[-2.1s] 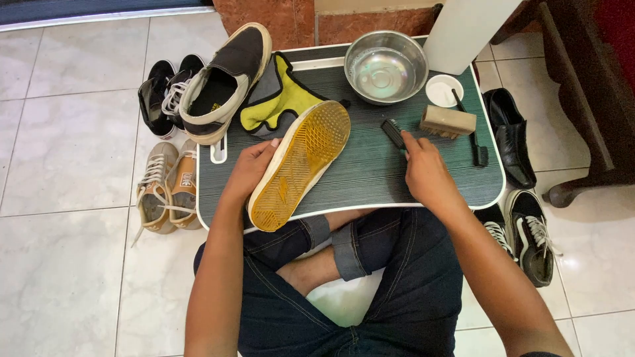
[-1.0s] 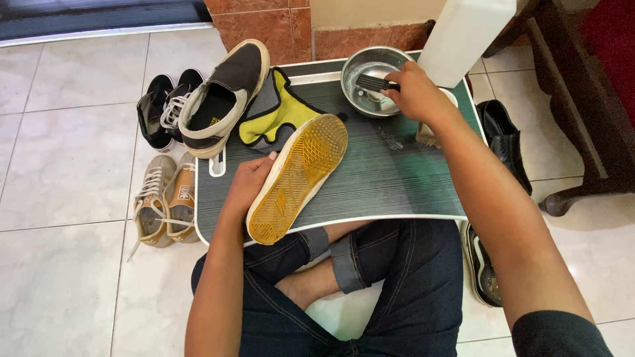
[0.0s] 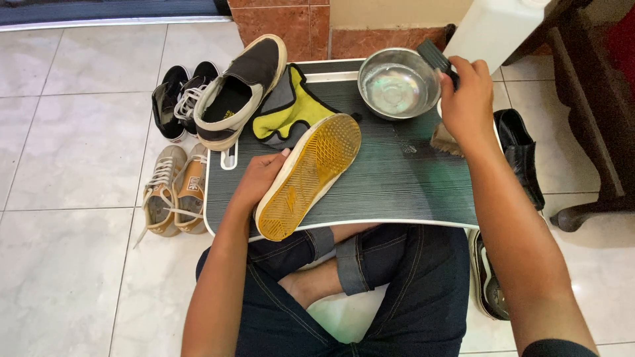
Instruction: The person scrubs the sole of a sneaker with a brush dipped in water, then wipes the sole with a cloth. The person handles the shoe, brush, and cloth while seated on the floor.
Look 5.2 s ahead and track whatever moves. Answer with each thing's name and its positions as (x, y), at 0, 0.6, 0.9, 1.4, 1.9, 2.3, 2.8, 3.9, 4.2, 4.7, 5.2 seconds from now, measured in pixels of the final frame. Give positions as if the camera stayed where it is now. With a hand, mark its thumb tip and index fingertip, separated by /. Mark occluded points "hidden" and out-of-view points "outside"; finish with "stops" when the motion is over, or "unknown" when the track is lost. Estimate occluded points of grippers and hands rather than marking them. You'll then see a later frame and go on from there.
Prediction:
sneaker with yellow gum sole: (309, 177) (310, 189) (311, 188) stops
small dark scrubbing brush: (440, 62) (342, 165) (345, 159) (332, 168) (333, 161) (345, 154) (337, 169) (333, 158) (360, 141) (335, 176) (348, 165)
left hand: (290, 151)/(284, 174) (294, 162)/(298, 178) (293, 162)/(293, 182) (296, 160)/(295, 183) (295, 163)/(295, 183) (296, 161)/(296, 183) (295, 161)/(293, 184) stops
right hand: (444, 74)/(449, 57) (347, 174)/(339, 155) (349, 170)/(344, 149) (336, 181)/(330, 160) (337, 170)/(331, 151) (347, 162)/(345, 144) (341, 176)/(335, 158) (335, 167)/(331, 152) (358, 147)/(359, 131) (337, 184)/(332, 168) (352, 170)/(348, 158)

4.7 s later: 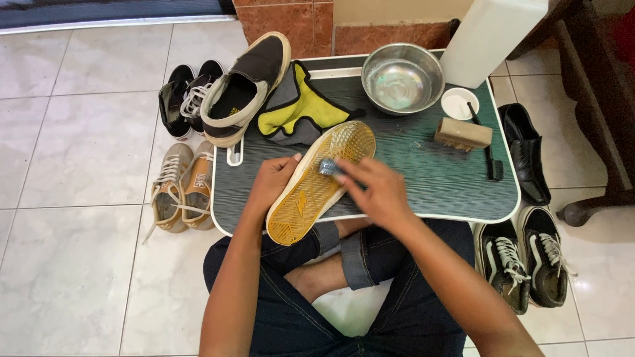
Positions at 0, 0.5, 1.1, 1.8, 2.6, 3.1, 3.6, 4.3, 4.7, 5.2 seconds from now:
small dark scrubbing brush: (338, 172) (351, 161) (361, 147) (364, 127) (359, 123) (359, 133) (351, 167) (359, 141) (402, 92) (395, 80)
right hand: (341, 180)/(336, 163) (355, 166)/(351, 153) (360, 154)/(362, 138) (364, 134)/(366, 119) (358, 126)/(359, 113) (359, 139)/(359, 123) (352, 174)/(351, 160) (358, 146)/(361, 132) (405, 111)/(405, 89) (389, 86)/(395, 72)

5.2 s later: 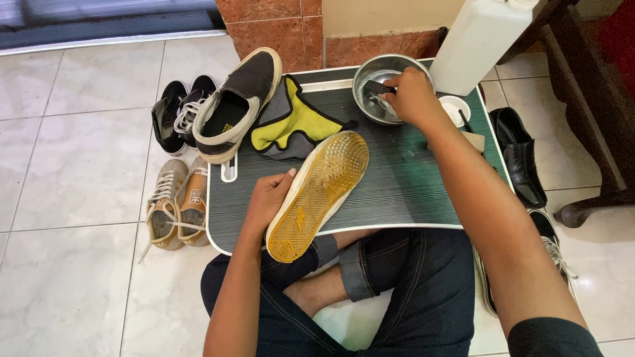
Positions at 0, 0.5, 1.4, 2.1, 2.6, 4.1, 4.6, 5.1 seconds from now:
small dark scrubbing brush: (386, 89) (398, 87) (407, 81) (373, 147) (364, 142) (338, 183) (334, 188) (362, 150)
left hand: (296, 171)/(282, 197) (295, 171)/(279, 196) (294, 171)/(277, 195) (292, 173)/(292, 195) (293, 173)/(293, 195) (292, 171)/(292, 193) (292, 171)/(295, 192) (292, 174)/(297, 191)
right hand: (381, 96)/(386, 82) (394, 94)/(397, 79) (404, 87)/(409, 71) (378, 155)/(374, 139) (366, 154)/(364, 138) (346, 201)/(337, 183) (338, 201)/(332, 184) (365, 155)/(356, 138)

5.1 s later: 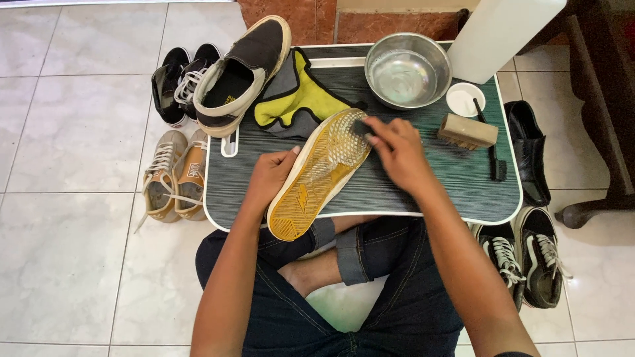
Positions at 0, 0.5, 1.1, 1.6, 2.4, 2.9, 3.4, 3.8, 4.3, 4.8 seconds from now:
small dark scrubbing brush: (369, 133) (361, 134) (332, 172) (337, 169) (377, 133) (367, 131) (348, 136) (362, 132) (371, 133) (377, 139)
right hand: (372, 139)/(364, 120) (359, 137)/(354, 123) (330, 174)/(323, 160) (335, 172)/(329, 159) (375, 137)/(372, 122) (363, 135)/(359, 119) (345, 141)/(343, 125) (358, 136)/(356, 120) (368, 136)/(365, 121) (374, 143)/(371, 129)

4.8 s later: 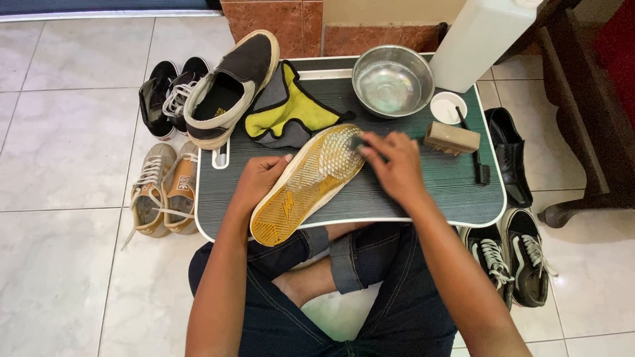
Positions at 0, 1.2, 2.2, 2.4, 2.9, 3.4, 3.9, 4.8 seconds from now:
small dark scrubbing brush: (366, 148) (324, 189) (332, 175) (352, 154) (352, 140) (319, 174) (339, 178) (357, 167)
right hand: (364, 151)/(360, 138) (324, 195)/(315, 179) (331, 180)/(326, 165) (350, 158)/(347, 145) (348, 145)/(349, 132) (317, 180)/(312, 164) (339, 183)/(333, 168) (355, 172)/(351, 158)

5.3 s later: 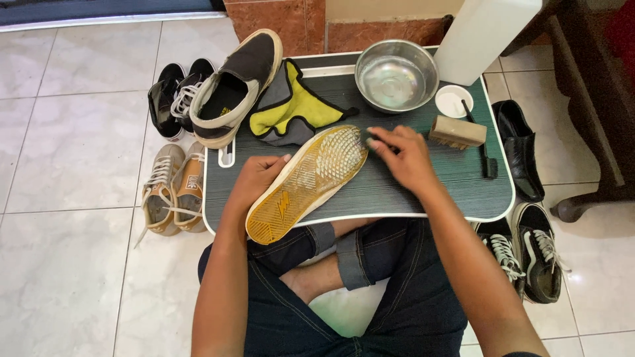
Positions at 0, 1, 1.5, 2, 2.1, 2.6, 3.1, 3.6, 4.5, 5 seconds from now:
small dark scrubbing brush: (375, 141) (370, 130) (360, 130) (352, 135) (359, 131) (357, 129) (353, 137) (331, 171) (340, 179) (358, 143)
right hand: (373, 145)/(368, 132) (368, 133)/(368, 122) (358, 134)/(359, 122) (350, 138)/(347, 127) (357, 137)/(356, 123) (353, 131)/(355, 120) (351, 142)/(348, 127) (332, 176)/(326, 161) (340, 183)/(332, 168) (355, 146)/(352, 133)

